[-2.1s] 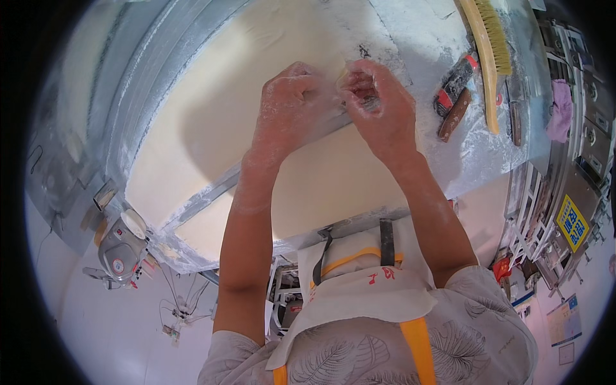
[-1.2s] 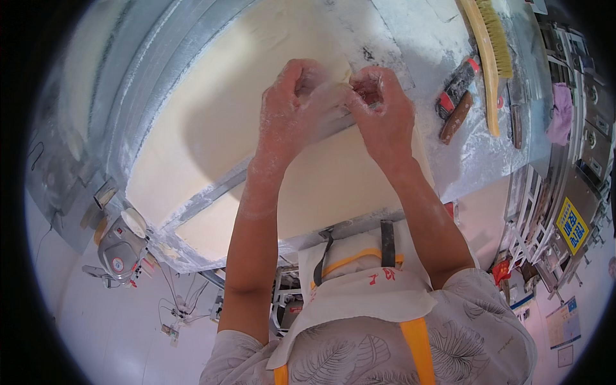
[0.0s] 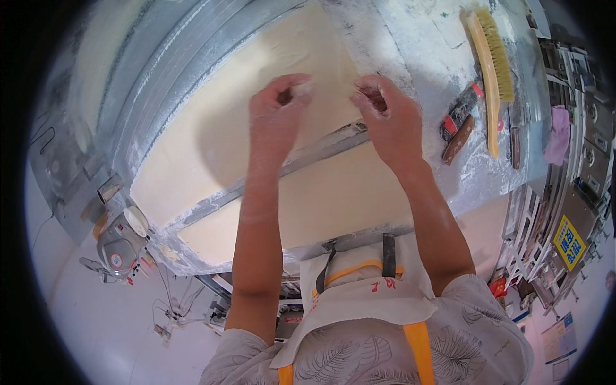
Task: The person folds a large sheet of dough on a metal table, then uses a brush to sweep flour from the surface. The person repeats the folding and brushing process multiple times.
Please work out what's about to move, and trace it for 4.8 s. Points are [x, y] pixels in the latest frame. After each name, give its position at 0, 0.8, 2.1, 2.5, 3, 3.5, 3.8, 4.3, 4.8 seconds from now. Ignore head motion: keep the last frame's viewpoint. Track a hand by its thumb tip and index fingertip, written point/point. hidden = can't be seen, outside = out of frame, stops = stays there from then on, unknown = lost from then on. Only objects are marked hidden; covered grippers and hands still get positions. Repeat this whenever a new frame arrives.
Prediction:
long thin dough sheet: [241, 116] [226, 117] [240, 121] [233, 121] [231, 121] [234, 119] [231, 121] [238, 121] [222, 131]
left hand: [311, 94]/[306, 82] [287, 86]/[291, 54] [275, 53]/[273, 48] [288, 65]/[280, 51] [289, 52]/[289, 44] [267, 65]/[268, 49] [281, 54]/[274, 43] [230, 56]/[236, 65] [245, 67]/[242, 70]
right hand: [356, 98]/[362, 87] [327, 71]/[331, 62] [307, 74]/[302, 51] [309, 47]/[311, 39] [304, 50]/[311, 38] [313, 47]/[308, 25] [317, 46]/[313, 27] [333, 30]/[334, 25] [321, 96]/[314, 69]

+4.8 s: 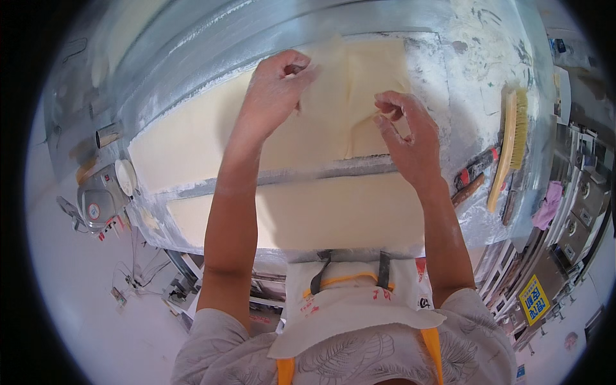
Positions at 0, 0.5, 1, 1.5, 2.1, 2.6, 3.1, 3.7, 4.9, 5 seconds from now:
long thin dough sheet: [274, 120] [258, 122] [257, 123] [259, 122] [261, 120] [260, 122] [260, 124] [257, 123] stops
left hand: [320, 68]/[311, 69] [314, 106]/[296, 117] [318, 112]/[314, 113] [326, 106]/[329, 109] [318, 106]/[325, 109] [314, 104]/[319, 109] [330, 112]/[335, 110] [368, 143]/[353, 113] [327, 119]/[321, 108] [326, 117]/[317, 105]
right hand: [378, 123]/[381, 97] [388, 107]/[383, 87] [392, 104]/[388, 94] [398, 115]/[402, 93] [387, 121]/[386, 111] [383, 134]/[368, 126] [385, 146]/[371, 135] [367, 137]/[359, 128] [392, 88]/[401, 86] [393, 85]/[401, 83]

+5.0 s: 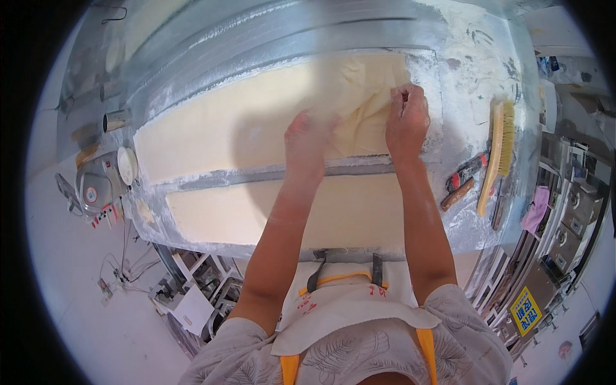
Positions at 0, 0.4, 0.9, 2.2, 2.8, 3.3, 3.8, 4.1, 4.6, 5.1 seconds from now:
long thin dough sheet: [269, 116] [272, 115] [266, 116] [143, 167] [135, 221] [152, 227] [255, 239] [292, 230] [295, 227] [288, 220]
left hand: [334, 117]/[326, 107] [299, 111]/[295, 105] [359, 118]/[353, 101] [130, 160]/[129, 145] [126, 282]/[123, 275] [133, 288]/[130, 280] [145, 243]/[144, 228] [168, 227]/[167, 213] [175, 215]/[172, 199] [184, 214]/[177, 198]
right hand: [394, 94]/[401, 92] [403, 81]/[406, 77] [386, 105]/[389, 93] [210, 203]/[205, 199] [138, 183]/[137, 176] [175, 190]/[172, 177] [371, 223]/[370, 205] [384, 238]/[387, 222] [418, 225]/[417, 212] [422, 223]/[418, 213]

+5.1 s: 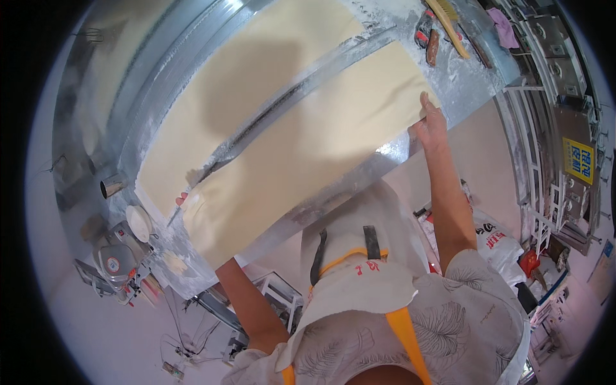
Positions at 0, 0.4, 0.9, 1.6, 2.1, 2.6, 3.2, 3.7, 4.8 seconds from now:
long thin dough sheet: [303, 149] [302, 153] [301, 157] [282, 169] [259, 181] [238, 202] [247, 199] [258, 184] [332, 136]
wooden brush with yellow bristles: [446, 19] [446, 19] [446, 19] [446, 19] [446, 19] [446, 19] [446, 19] [446, 19] [434, 3]
left hand: [202, 213]/[187, 196] [185, 225]/[183, 201] [199, 219]/[186, 208] [206, 206]/[196, 197] [215, 214]/[212, 196] [213, 251]/[211, 232] [219, 251]/[221, 247] [223, 220]/[204, 213] [294, 174]/[279, 165]
right hand: [426, 92]/[417, 91] [429, 85]/[428, 87] [433, 84]/[435, 86] [371, 97]/[370, 79] [197, 204]/[211, 192] [190, 227]/[194, 221] [190, 219]/[182, 212] [255, 227]/[237, 218] [442, 37]/[447, 28]

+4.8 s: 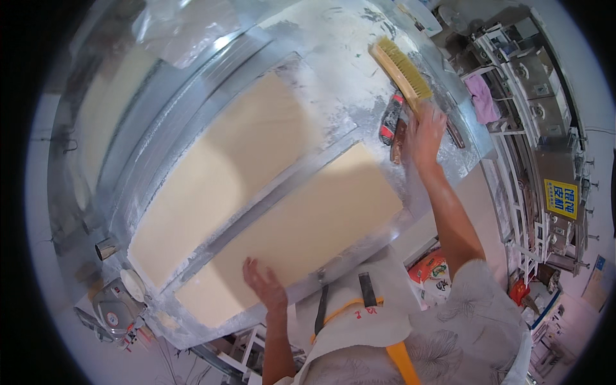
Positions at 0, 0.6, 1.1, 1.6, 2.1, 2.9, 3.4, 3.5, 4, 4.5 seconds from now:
wooden brush with yellow bristles: [405, 79] [437, 95] [437, 95] [437, 95] [437, 95] [437, 95] [437, 95] [429, 90] [398, 138] [262, 272]
left hand: [267, 272]/[254, 263] [300, 253]/[290, 245] [297, 272]/[289, 267] [302, 273]/[300, 268] [282, 318]/[282, 313] [273, 331]/[272, 327] [272, 317]/[265, 311] [276, 315]/[271, 310] [296, 308]/[293, 302] [277, 322]/[275, 317]
right hand: [411, 123]/[417, 112] [392, 68]/[401, 55] [369, 42]/[369, 39] [364, 145]/[359, 150] [255, 235]/[259, 230] [193, 292]/[190, 288] [401, 157]/[407, 141] [434, 135]/[439, 125] [413, 184]/[422, 165] [302, 288]/[296, 274]

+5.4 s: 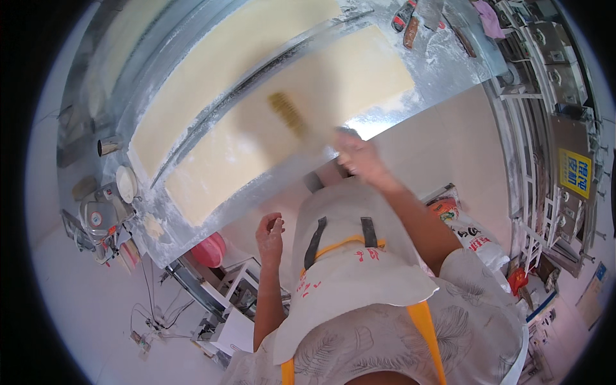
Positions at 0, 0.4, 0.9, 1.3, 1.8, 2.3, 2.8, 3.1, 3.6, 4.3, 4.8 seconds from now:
wooden brush with yellow bristles: [298, 122] [399, 69] [391, 103] [225, 156] [179, 216] [239, 169] [228, 189] [191, 200] [201, 222] [317, 145] [207, 198]
left hand: [279, 220]/[279, 216] [286, 221]/[286, 217] [273, 239]/[272, 234] [251, 249]/[251, 244] [237, 268]/[236, 264] [243, 266]/[243, 262] [244, 269]/[243, 266] [243, 268]/[243, 264] [240, 269]/[240, 265] [245, 258]/[245, 254] [252, 259]/[251, 255]
right hand: [342, 149]/[339, 138] [422, 109]/[422, 92] [409, 143]/[412, 126] [250, 182]/[246, 162] [207, 220]/[210, 213] [261, 201]/[266, 185] [256, 214]/[260, 198] [230, 216]/[219, 202] [239, 234]/[238, 223] [343, 181]/[341, 174] [245, 207]/[241, 198]

